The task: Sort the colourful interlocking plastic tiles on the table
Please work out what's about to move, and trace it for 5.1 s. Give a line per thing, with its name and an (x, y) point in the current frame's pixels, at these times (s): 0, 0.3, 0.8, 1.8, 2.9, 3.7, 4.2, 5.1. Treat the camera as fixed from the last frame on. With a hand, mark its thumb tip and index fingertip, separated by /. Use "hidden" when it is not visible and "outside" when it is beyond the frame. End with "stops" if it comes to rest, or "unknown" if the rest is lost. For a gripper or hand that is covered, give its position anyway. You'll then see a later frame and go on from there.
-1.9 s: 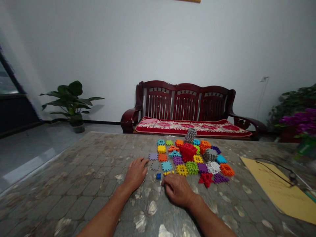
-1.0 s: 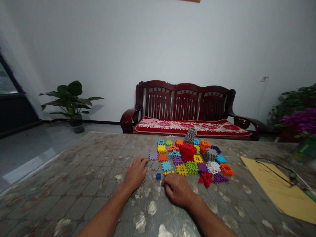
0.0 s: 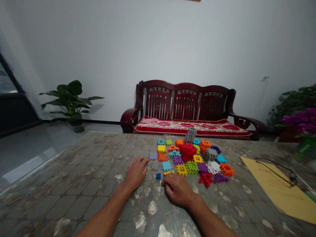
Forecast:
bunch of red square tiles: (188, 152) (188, 152) (188, 152) (188, 152) (186, 149) (165, 159) (165, 161) (157, 168)
lime green lattice tiles: (192, 168) (192, 168) (192, 168) (192, 168) (192, 168) (192, 168) (184, 168) (173, 168)
right hand: (168, 187)/(163, 187) (168, 187)/(163, 187) (168, 187)/(163, 187) (168, 186)/(163, 186) (185, 155)/(190, 144) (176, 157)/(175, 145) (173, 167)/(172, 154) (172, 175)/(170, 152)

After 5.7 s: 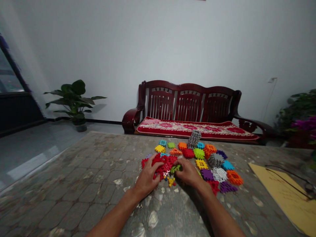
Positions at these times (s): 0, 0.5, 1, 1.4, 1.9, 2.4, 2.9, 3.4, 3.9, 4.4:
lime green lattice tiles: (175, 169) (179, 169) (183, 174) (183, 174) (183, 174) (183, 174) (183, 174) (185, 172) (182, 167) hidden
stack of yellow lattice tiles: (201, 164) (201, 164) (197, 163) (195, 163) (180, 157) (170, 158) (170, 158) (170, 158) (170, 158) hidden
stack of purple square tiles: (207, 174) (207, 174) (207, 174) (207, 174) (207, 174) (203, 173) (199, 172) (195, 171) (191, 161) (174, 168)
left hand: (156, 175)/(164, 164) (150, 165)/(153, 153) (148, 161)/(149, 154) (150, 163)/(151, 155) (151, 163)/(152, 155) (153, 165)/(153, 155) stops
right hand: (180, 172)/(174, 167) (183, 157)/(181, 151) (195, 164)/(200, 162) (196, 166)/(198, 159) (178, 158)/(180, 152) (186, 171)/(183, 155) (199, 187)/(191, 171) (198, 179)/(191, 169) (186, 166)/(188, 161) (175, 159)/(178, 148)

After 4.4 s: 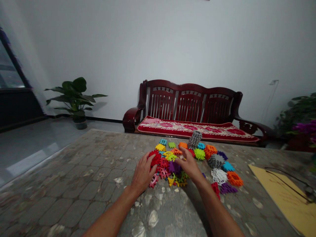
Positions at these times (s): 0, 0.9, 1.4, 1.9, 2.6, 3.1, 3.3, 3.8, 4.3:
stack of purple square tiles: (174, 168) (167, 197) stops
small stack of red tiles: (191, 153) (186, 152) (185, 154) (185, 156) (167, 154) (166, 157) (165, 159) (159, 162) (159, 162)
right hand: (176, 159)/(178, 147) (192, 159)/(188, 150) (186, 160)/(187, 154) (186, 161)/(186, 156) (167, 161)/(165, 148) (165, 156)/(167, 146) (168, 155)/(170, 145) (180, 166)/(178, 153) (202, 178)/(196, 169)

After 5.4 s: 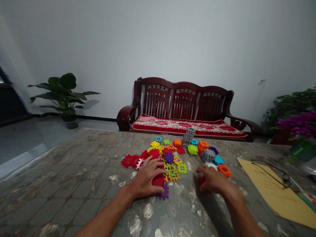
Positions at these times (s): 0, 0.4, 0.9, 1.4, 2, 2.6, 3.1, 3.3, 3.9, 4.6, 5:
stack of purple square tiles: (163, 192) (163, 185) (161, 183) stops
red triangular tiles: (201, 180) (194, 175) (188, 170) (187, 171) (191, 163) (168, 145) (165, 150) stops
white lattice tiles: (211, 166) (211, 166) (211, 166) (211, 166) (211, 166) (211, 166) (203, 165) (207, 168) (202, 169) (192, 168) (184, 166)
left hand: (163, 192)/(166, 173) (160, 182)/(165, 173) (154, 165)/(158, 163) (145, 157)/(148, 156) (144, 158)/(147, 156) (143, 158)/(144, 153) stops
right hand: (205, 189)/(196, 173) (199, 178)/(193, 176) (193, 172)/(187, 166) (191, 173)/(188, 172) (192, 166)/(188, 163) (165, 144)/(167, 139) (200, 164)/(199, 158) (207, 173)/(208, 166) (198, 172)/(205, 164) (191, 172)/(195, 161) (186, 167)/(185, 163)

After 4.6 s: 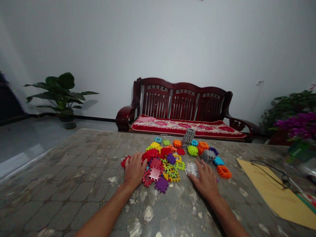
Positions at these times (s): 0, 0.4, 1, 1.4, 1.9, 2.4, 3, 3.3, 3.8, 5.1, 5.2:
white lattice tiles: (192, 169) (184, 167) (189, 154) (173, 146) (161, 151) (168, 164) stops
purple triangular tiles: (216, 181) (216, 181) (216, 181) (216, 181) (216, 181) (190, 172) (185, 163) (186, 162) (187, 157) (175, 159) (175, 159)
right hand: (191, 173)/(195, 162) (186, 168)/(185, 164) (189, 157)/(188, 155) (169, 147)/(168, 147) (164, 158)/(161, 151) (187, 174)/(190, 159) (184, 165)/(185, 160) (183, 165)/(186, 162) (184, 159)/(184, 159) (188, 175)/(186, 164) (187, 174)/(184, 163)

